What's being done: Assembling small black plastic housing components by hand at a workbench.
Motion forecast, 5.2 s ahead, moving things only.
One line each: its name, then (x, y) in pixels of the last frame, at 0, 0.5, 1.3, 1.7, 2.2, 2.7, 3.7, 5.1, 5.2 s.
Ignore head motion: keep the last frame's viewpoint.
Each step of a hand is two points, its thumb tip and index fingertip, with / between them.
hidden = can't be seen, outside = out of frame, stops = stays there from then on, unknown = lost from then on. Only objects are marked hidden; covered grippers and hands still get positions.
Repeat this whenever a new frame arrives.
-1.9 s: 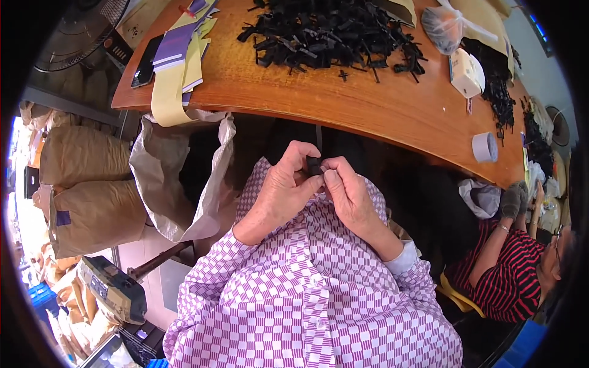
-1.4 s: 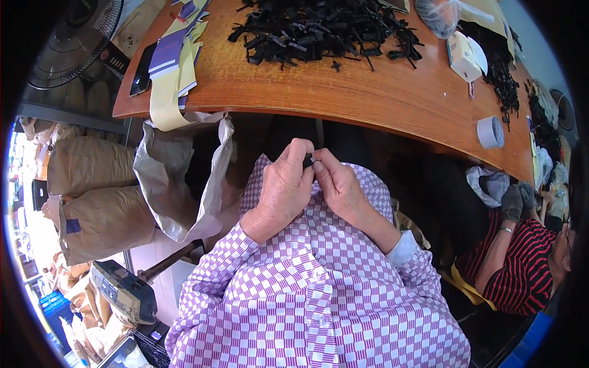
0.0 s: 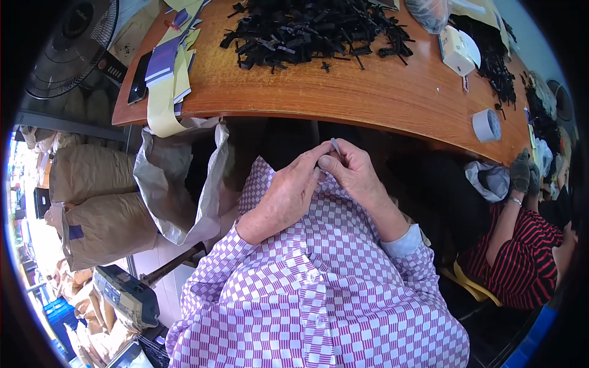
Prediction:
small black plastic housing: (320, 164) (308, 149) (331, 108) (339, 116) (331, 112) (330, 110) (312, 100) hidden hidden
small black plastic housing: (361, 51) (361, 51) (361, 51) (361, 59) (360, 101) (343, 93) (325, 73) (349, 85) (347, 81)
left hand: (315, 171)/(327, 144) (304, 159)/(309, 134) (330, 113)/(337, 92) (338, 95)/(345, 104) (351, 80)/(368, 94) (351, 110)/(349, 91) (323, 73)/(331, 64) (350, 98)/(355, 75) (346, 91)/(350, 78)
right hand: (319, 157)/(318, 156) (314, 153)/(302, 142) (343, 111)/(331, 95) (374, 68)/(371, 53) (372, 112)/(366, 91) (361, 102)/(357, 101) (352, 84)/(345, 83) (366, 89)/(360, 80) (380, 78)/(380, 64)

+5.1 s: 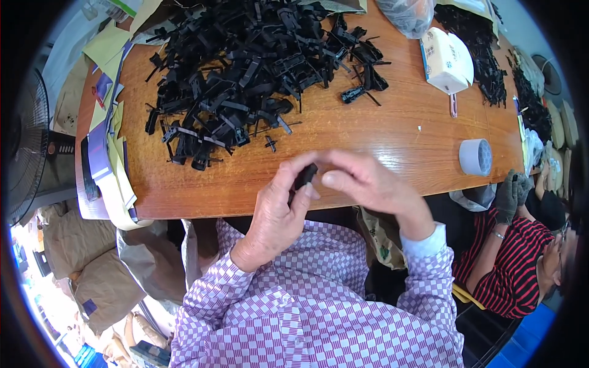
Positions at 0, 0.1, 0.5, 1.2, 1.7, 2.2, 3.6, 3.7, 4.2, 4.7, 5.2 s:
small black plastic housing: (305, 177) (303, 170) (269, 191) (277, 198) hidden hidden hidden hidden hidden hidden hidden
small black plastic housing: (352, 94) (352, 94) (333, 125) (296, 179) (298, 177) (284, 176) (312, 172) (310, 174) (167, 239) hidden hidden
small black plastic housing: hidden hidden hidden hidden hidden hidden hidden hidden hidden (346, 111) (302, 204)
left hand: (309, 184)/(314, 154) (302, 180)/(307, 156) (294, 182)/(291, 174) (306, 195)/(298, 160) (306, 187)/(300, 164) (294, 181)/(285, 160) (310, 183)/(316, 155) (307, 182)/(315, 156) (169, 241)/(163, 224) (194, 238)/(195, 223) (275, 215)/(306, 189)
right hand: (329, 169)/(321, 148) (348, 135)/(349, 111) (330, 119)/(330, 115) (314, 173)/(308, 176) (309, 185)/(302, 179) (309, 176)/(300, 171) (322, 179)/(308, 162) (317, 181)/(304, 160) (362, 105)/(373, 92) (349, 122)/(350, 109) (312, 219)/(299, 212)

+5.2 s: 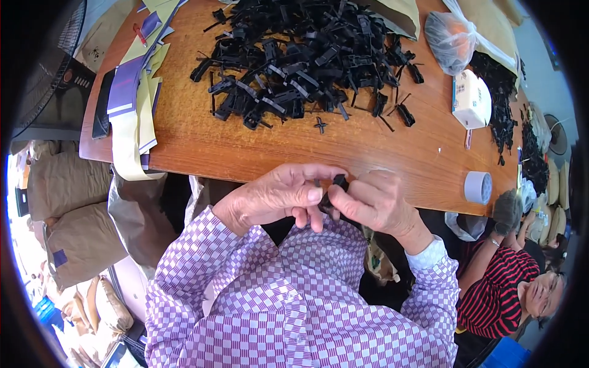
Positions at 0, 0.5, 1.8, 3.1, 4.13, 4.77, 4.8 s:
small black plastic housing: (337, 188) (330, 171) (346, 180) (346, 163) hidden hidden hidden
small black plastic housing: (379, 104) (379, 104) (379, 104) (379, 104) (368, 137) (357, 160) (356, 162)
left hand: (324, 187)/(341, 176) (340, 185)/(336, 162) (344, 177)/(356, 152) (341, 176)/(351, 145) (363, 158)/(354, 138) (361, 174)/(355, 143) (359, 176)/(355, 145)
right hand: (340, 205)/(335, 193) (352, 183)/(346, 177) (358, 179)/(342, 153) (356, 168)/(341, 149) (378, 159)/(379, 160) (374, 176)/(370, 171) (372, 175)/(367, 170)

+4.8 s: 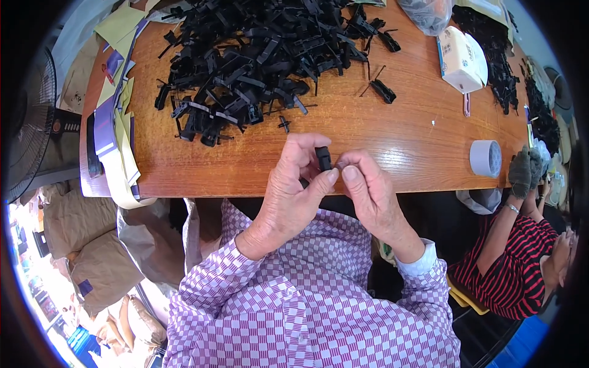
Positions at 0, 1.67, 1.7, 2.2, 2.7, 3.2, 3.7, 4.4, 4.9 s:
small black plastic housing: (324, 158) (333, 176) (331, 179) (296, 170) (292, 170) (143, 227) hidden hidden hidden
small black plastic housing: (384, 90) (384, 90) (384, 90) (384, 90) (384, 90) (384, 90) (303, 188) (261, 202) (272, 194)
left hand: (334, 171)/(322, 139) (336, 184)/(346, 157) (334, 187)/(344, 159) (304, 180)/(305, 151) (296, 179)/(297, 151) (151, 228)/(144, 214) (242, 201)/(269, 180) (267, 209)/(268, 187) (282, 204)/(273, 183)
right hand: (347, 169)/(343, 163) (343, 168)/(336, 158) (340, 169)/(335, 157) (323, 169)/(309, 155) (304, 172)/(295, 150) (383, 105)/(395, 89) (322, 186)/(318, 167) (287, 209)/(283, 187) (285, 198)/(283, 198)

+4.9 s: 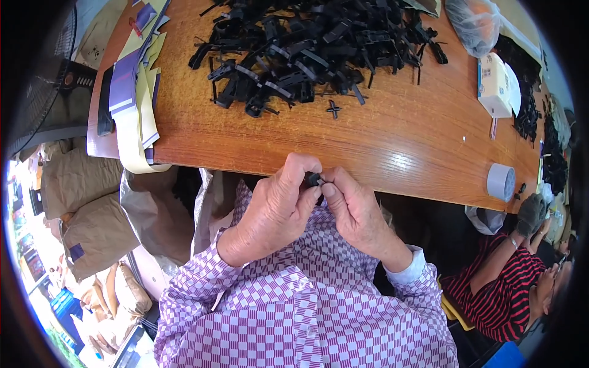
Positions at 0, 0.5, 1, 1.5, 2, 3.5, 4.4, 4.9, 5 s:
small black plastic housing: (312, 179) (312, 165) (313, 180) (335, 180) (354, 164) hidden (340, 230) (321, 241) (319, 240)
small black plastic housing: (438, 52) (438, 52) (438, 52) (438, 52) (438, 52) (439, 56) (456, 96) (386, 159) (388, 157)
left hand: (316, 192)/(314, 169) (323, 174)/(313, 151) (305, 175)/(327, 151) (339, 192)/(355, 164) (344, 173)/(360, 143) outside/(359, 367) (338, 241)/(356, 201) (323, 251)/(336, 215) (322, 250)/(332, 218)
right hand: (324, 186)/(320, 185) (338, 178)/(333, 165) (334, 180)/(325, 159) (346, 172)/(338, 161) (363, 168)/(344, 147) (443, 65)/(456, 57) (452, 109)/(455, 100) (395, 167)/(405, 153) (395, 167)/(405, 153)

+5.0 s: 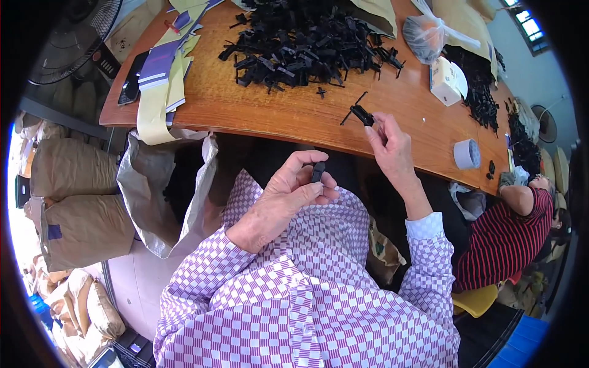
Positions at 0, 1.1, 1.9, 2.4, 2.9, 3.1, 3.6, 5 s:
small black plastic housing: (362, 115) (292, 184) (292, 184) (294, 181) (309, 196) (305, 194) (292, 176) hidden
left hand: (320, 183)/(326, 158) (304, 192)/(304, 172) (295, 188)/(295, 171) (288, 181)/(300, 158) (312, 202)/(322, 175) (310, 202)/(319, 175) (291, 189)/(296, 161) (195, 185)/(189, 172)
right hand: (369, 131)/(374, 119) (318, 187)/(314, 184) (303, 187)/(300, 178) (312, 181)/(306, 168) (316, 191)/(309, 184) (310, 189)/(306, 180) (302, 179)/(288, 172) (292, 68)/(288, 57)

